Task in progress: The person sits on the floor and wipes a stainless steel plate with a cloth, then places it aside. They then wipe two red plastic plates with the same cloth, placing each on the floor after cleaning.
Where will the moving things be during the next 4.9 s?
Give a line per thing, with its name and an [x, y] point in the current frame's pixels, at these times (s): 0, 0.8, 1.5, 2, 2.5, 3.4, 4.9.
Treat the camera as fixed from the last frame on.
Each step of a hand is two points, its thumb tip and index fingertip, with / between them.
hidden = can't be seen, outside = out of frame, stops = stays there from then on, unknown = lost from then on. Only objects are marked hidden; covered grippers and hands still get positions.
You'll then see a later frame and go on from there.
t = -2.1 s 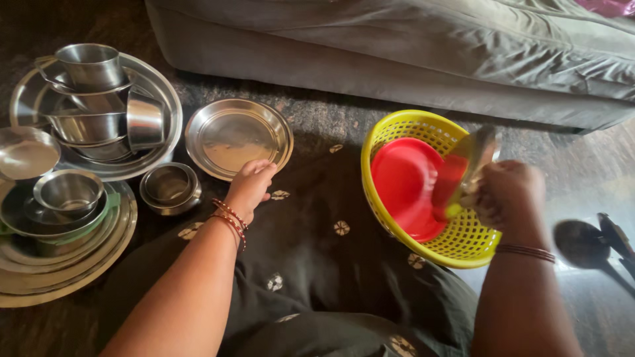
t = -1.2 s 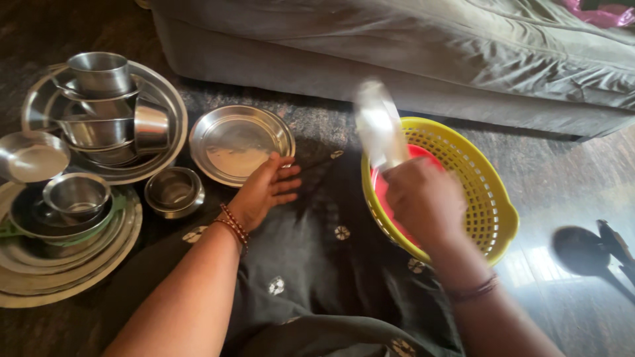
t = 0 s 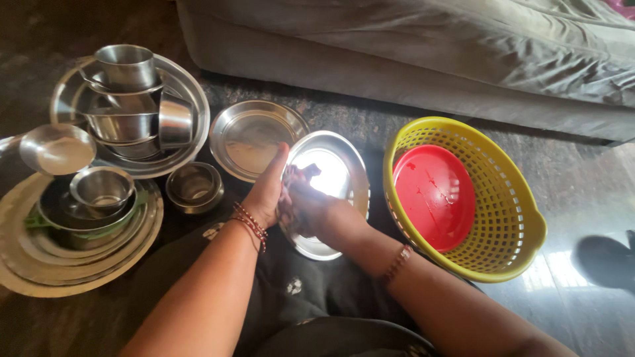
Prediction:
stainless steel plate: [325, 194] [320, 198] [321, 192] [316, 206] [317, 215] [315, 151] [319, 183]
red and white checked cloth: [297, 196] [342, 178] [307, 253] [288, 185] [320, 171] [347, 202] [299, 213]
left hand: [281, 141]/[303, 169] [297, 160]/[306, 154] [286, 157]/[295, 157] [246, 134]/[301, 152] [306, 175]/[310, 157] [271, 146]/[273, 119] [282, 154]/[294, 148]
right hand: [304, 217]/[288, 197] [349, 193]/[345, 166] [300, 273]/[316, 249] [290, 217]/[279, 181] [320, 167]/[321, 139] [349, 179]/[338, 190] [313, 241]/[314, 203]

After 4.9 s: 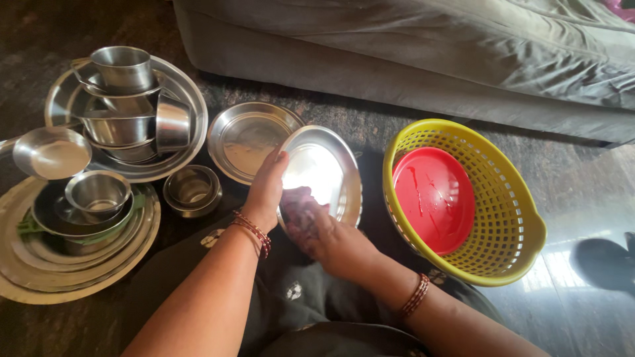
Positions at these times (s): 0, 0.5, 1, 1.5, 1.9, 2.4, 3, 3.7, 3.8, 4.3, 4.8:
stainless steel plate: [319, 185] [316, 204] [318, 199] [319, 199] [324, 190] [316, 196] [323, 196] [319, 200] [320, 201] [322, 197] [319, 193]
red and white checked cloth: [300, 216] [304, 177] [340, 173] [339, 254] [313, 241] [326, 215] [293, 209] [341, 202] [339, 215] [297, 248] [312, 237]
left hand: [281, 157]/[294, 150] [286, 156]/[297, 157] [299, 166]/[297, 150] [293, 160]/[297, 147] [291, 164]/[297, 157] [285, 157]/[298, 156] [283, 154]/[298, 159] [296, 163]/[299, 151] [296, 162]/[299, 152] [284, 160]/[293, 162] [281, 161]/[293, 157]
right hand: [313, 245]/[314, 206] [299, 196]/[295, 156] [341, 188]/[335, 170] [338, 268]/[326, 241] [312, 249]/[301, 223] [342, 216]/[334, 190] [302, 221]/[285, 195] [345, 210]/[346, 184] [343, 223]/[347, 195] [290, 272]/[300, 211] [323, 262]/[314, 240]

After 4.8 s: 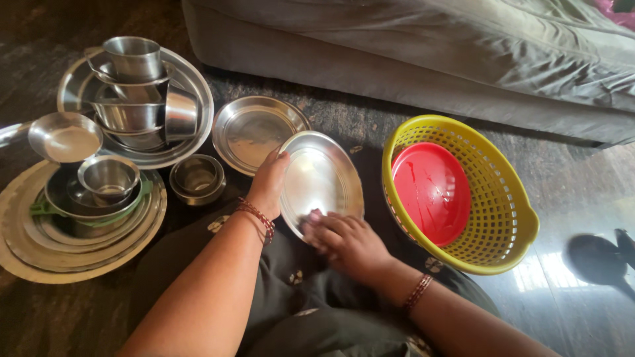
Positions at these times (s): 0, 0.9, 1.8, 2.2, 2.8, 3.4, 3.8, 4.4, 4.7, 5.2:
stainless steel plate: [320, 186] [330, 181] [311, 189] [309, 203] [312, 185] [319, 184] [313, 184] [344, 153] [357, 131] [309, 125]
red and white checked cloth: [314, 226] [406, 194] [282, 205] [296, 160] [339, 181] [289, 186] [324, 143] [363, 174] [344, 211] [327, 232]
left hand: [286, 154]/[297, 151] [274, 140]/[287, 146] [259, 128]/[297, 143] [286, 139]/[315, 150] [281, 146]/[291, 153] [269, 139]/[310, 155] [296, 149]/[311, 149] [318, 162]/[331, 165] [342, 175]/[349, 177] [299, 147]/[311, 148]
right hand: [324, 251]/[315, 229] [407, 187]/[414, 172] [291, 224]/[276, 196] [296, 154]/[293, 135] [338, 178]/[353, 159] [288, 189]/[286, 173] [328, 132]/[324, 119] [384, 143]/[357, 145] [350, 169]/[347, 188] [327, 183]/[311, 193]

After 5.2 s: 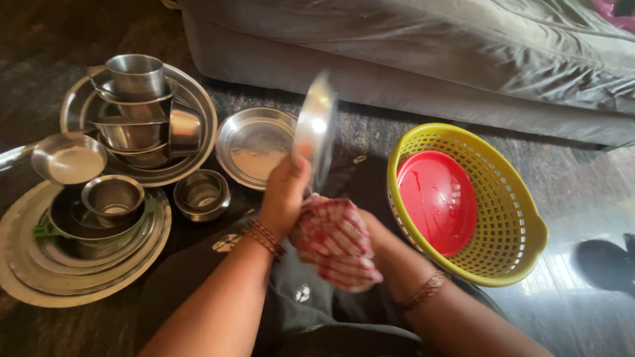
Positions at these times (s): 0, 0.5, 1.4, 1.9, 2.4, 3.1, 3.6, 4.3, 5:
stainless steel plate: [315, 134] [325, 196] [319, 196] [322, 186] [320, 197] [322, 190] [324, 197] [343, 148] [329, 161]
red and white checked cloth: [334, 241] [358, 171] [349, 218] [311, 215] [324, 149] [331, 207] [330, 133] [342, 210] [368, 205]
left hand: [305, 157]/[317, 157] [294, 152]/[309, 151] [284, 160]/[294, 159] [281, 156]/[300, 160] [282, 145]/[292, 148] [280, 152]/[290, 151] [300, 156]/[314, 149] [331, 174]/[341, 154] [347, 203]/[360, 175]
right hand: [334, 191]/[317, 202] [360, 136]/[343, 143] [345, 256]/[349, 217] [314, 244]/[307, 209] [325, 149]/[327, 130] [315, 237]/[333, 199] [321, 150]/[326, 125] [355, 170]/[338, 199] [404, 160]/[355, 175]

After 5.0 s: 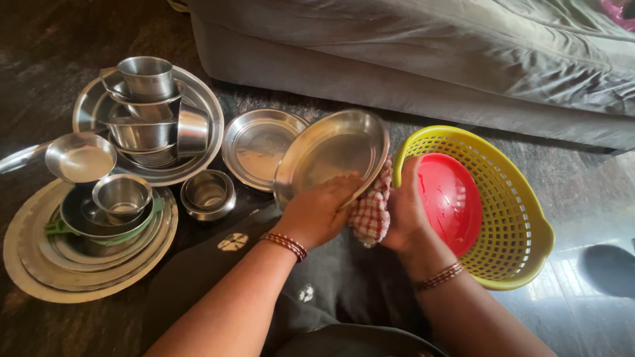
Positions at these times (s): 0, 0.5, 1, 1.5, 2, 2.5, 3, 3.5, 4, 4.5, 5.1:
stainless steel plate: [332, 164] [354, 162] [331, 167] [326, 186] [328, 199] [328, 200] [329, 198] [331, 190] [329, 196] [328, 208] [339, 188]
red and white checked cloth: [371, 208] [419, 206] [419, 172] [311, 214] [314, 193] [353, 173] [342, 270] [310, 247] [318, 185] [307, 146] [393, 180]
left hand: [350, 206]/[363, 178] [286, 144]/[288, 136] [284, 148]/[291, 139] [294, 154]/[300, 148] [297, 153]/[309, 155] [318, 172]/[319, 151] [310, 164]/[310, 152] [298, 157]/[303, 154] [281, 144]/[314, 153] [314, 166]/[313, 149] [321, 171]/[327, 147]
right hand: [408, 164]/[358, 177] [404, 175]/[404, 182] [400, 167]/[422, 154] [331, 246]/[314, 213] [318, 206]/[303, 182] [350, 201]/[351, 170] [331, 273]/[331, 242] [311, 240]/[298, 211] [323, 201]/[331, 164] [316, 182]/[308, 147] [385, 157]/[390, 150]

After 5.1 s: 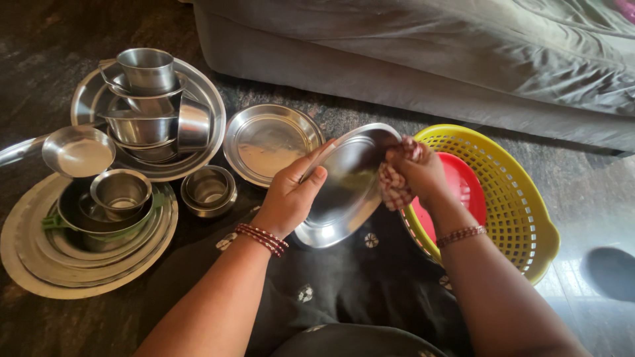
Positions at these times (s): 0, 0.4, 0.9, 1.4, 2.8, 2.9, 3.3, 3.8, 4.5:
stainless steel plate: [343, 184] [330, 147] [319, 135] [338, 161] [333, 130] [322, 133] [310, 132] [334, 168] [338, 190]
red and white checked cloth: [398, 177] [379, 198] [336, 232] [418, 201] [388, 182] [367, 206] [340, 229] [378, 207] [312, 214]
left hand: [327, 167]/[333, 142] [285, 139]/[290, 118] [278, 149]/[267, 127] [256, 124]/[276, 116] [277, 138]/[283, 129] [269, 139]/[277, 130] [260, 148]/[257, 131] [286, 141]/[297, 136] [300, 151]/[311, 156]
right hand: [390, 152]/[395, 145] [380, 173]/[372, 176] [337, 205]/[336, 214] [407, 182]/[411, 166] [393, 142]/[386, 157] [368, 174]/[372, 187] [340, 193]/[337, 202] [366, 182]/[375, 168] [323, 238]/[309, 204]

